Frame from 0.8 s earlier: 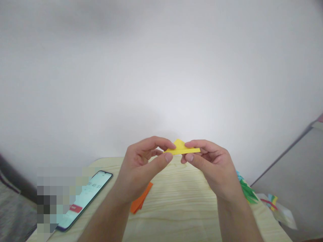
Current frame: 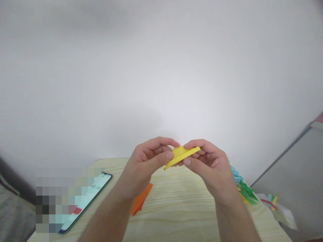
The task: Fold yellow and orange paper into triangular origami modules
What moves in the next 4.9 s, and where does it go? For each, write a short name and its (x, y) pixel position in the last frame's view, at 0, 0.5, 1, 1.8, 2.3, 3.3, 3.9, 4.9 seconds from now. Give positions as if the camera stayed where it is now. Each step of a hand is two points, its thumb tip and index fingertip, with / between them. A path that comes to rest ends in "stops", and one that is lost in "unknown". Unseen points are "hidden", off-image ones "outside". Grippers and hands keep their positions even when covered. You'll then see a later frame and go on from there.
left hand: (174, 152)/(179, 147) (173, 153)/(178, 149) (174, 151)/(177, 150) (177, 152)/(177, 150) (176, 151)/(176, 150) (180, 155)/(179, 151) (183, 158)/(178, 152) (177, 151)/(180, 148)
right hand: (183, 160)/(186, 148) (181, 163)/(184, 150) (180, 164)/(181, 150) (181, 161)/(185, 144) (182, 159)/(185, 143) (182, 160)/(185, 143) (184, 160)/(186, 151) (186, 154)/(186, 148)

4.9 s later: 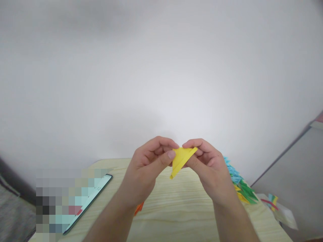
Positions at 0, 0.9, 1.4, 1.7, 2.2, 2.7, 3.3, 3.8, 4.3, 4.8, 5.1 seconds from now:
yellow folded origami paper: (181, 157) (186, 164) (186, 165) (186, 165) (179, 162) (177, 166) (182, 158) (184, 155) (183, 157) (182, 160) (179, 167)
left hand: (176, 151)/(178, 148) (178, 152)/(180, 152) (178, 153)/(179, 154) (178, 152)/(180, 153) (174, 148)/(172, 154) (176, 152)/(175, 157) (177, 156)/(175, 148) (174, 157)/(174, 152) (176, 157)/(176, 161) (177, 158)/(175, 165) (174, 159)/(172, 167)
right hand: (184, 154)/(185, 148) (181, 157)/(178, 154) (181, 158)/(178, 157) (181, 157)/(178, 160) (184, 158)/(176, 153) (180, 158)/(180, 164) (182, 156)/(181, 157) (186, 153)/(185, 152) (183, 156)/(182, 154) (183, 157)/(183, 158) (181, 160)/(181, 165)

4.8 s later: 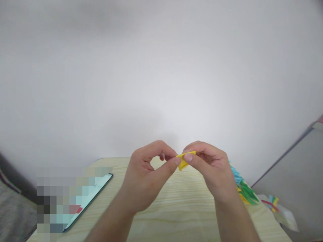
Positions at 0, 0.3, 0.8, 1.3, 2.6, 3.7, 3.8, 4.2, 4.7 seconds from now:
yellow folded origami paper: (184, 160) (180, 166) (187, 148) (185, 152) (182, 155) (194, 164) (199, 170) (202, 216) outside
left hand: (178, 158)/(177, 165) (175, 159)/(174, 167) (178, 155)/(177, 153) (175, 153)/(176, 153) (175, 159)/(182, 159) (184, 166)/(190, 166) (190, 172)/(196, 171) (192, 218)/(196, 215) outside
right hand: (185, 157)/(185, 157) (182, 159)/(183, 164) (192, 149)/(190, 147) (185, 155)/(186, 149) (185, 157)/(185, 157) (196, 166)/(194, 168) (202, 172)/(201, 173) (204, 214)/(200, 214) outside

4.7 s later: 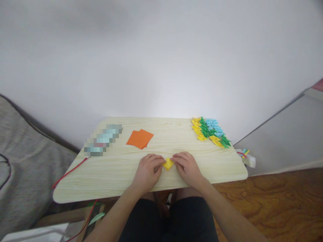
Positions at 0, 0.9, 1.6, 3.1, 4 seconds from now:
left hand: (162, 165)/(168, 163) (165, 167)/(167, 166) (163, 166)/(166, 167) (162, 163)/(160, 164) (162, 163)/(165, 161)
right hand: (177, 163)/(170, 160) (173, 167)/(170, 164) (171, 168)/(169, 165) (170, 161)/(172, 164) (172, 163)/(172, 163)

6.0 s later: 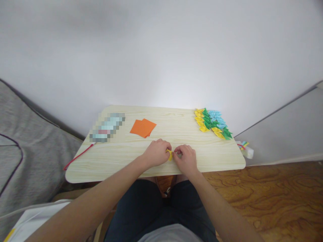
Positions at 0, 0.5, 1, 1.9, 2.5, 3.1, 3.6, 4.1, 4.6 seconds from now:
left hand: (172, 151)/(172, 145) (170, 149)/(169, 144) (165, 153)/(168, 153) (164, 154)/(163, 155) (164, 151)/(163, 154) (164, 151)/(162, 154) (164, 152)/(162, 154) (163, 152)/(165, 150) (164, 153)/(169, 153)
right hand: (175, 153)/(176, 153) (172, 153)/(173, 150) (175, 153)/(172, 153) (173, 153)/(174, 154) (173, 153)/(174, 154) (174, 154)/(173, 154) (173, 161)/(172, 154) (175, 161)/(172, 155) (170, 155)/(172, 155)

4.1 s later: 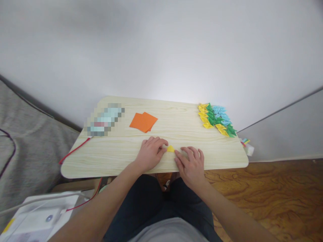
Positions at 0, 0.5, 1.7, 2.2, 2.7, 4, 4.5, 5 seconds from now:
yellow folded origami paper: (171, 149) (171, 150) (168, 148) (176, 119) (196, 63) (194, 65) stops
left hand: (166, 148)/(168, 147) (167, 150)/(172, 149) (166, 150)/(169, 147) (172, 121)/(176, 119) (188, 71)/(197, 59) (185, 74)/(197, 58) (190, 71)/(196, 57) (192, 69)/(187, 53)
right hand: (178, 159)/(175, 152) (173, 152)/(175, 152) (172, 151)/(171, 149) (180, 119)/(179, 119) (198, 67)/(199, 62) (193, 70)/(195, 62) (195, 66)/(192, 61) (195, 66)/(195, 63)

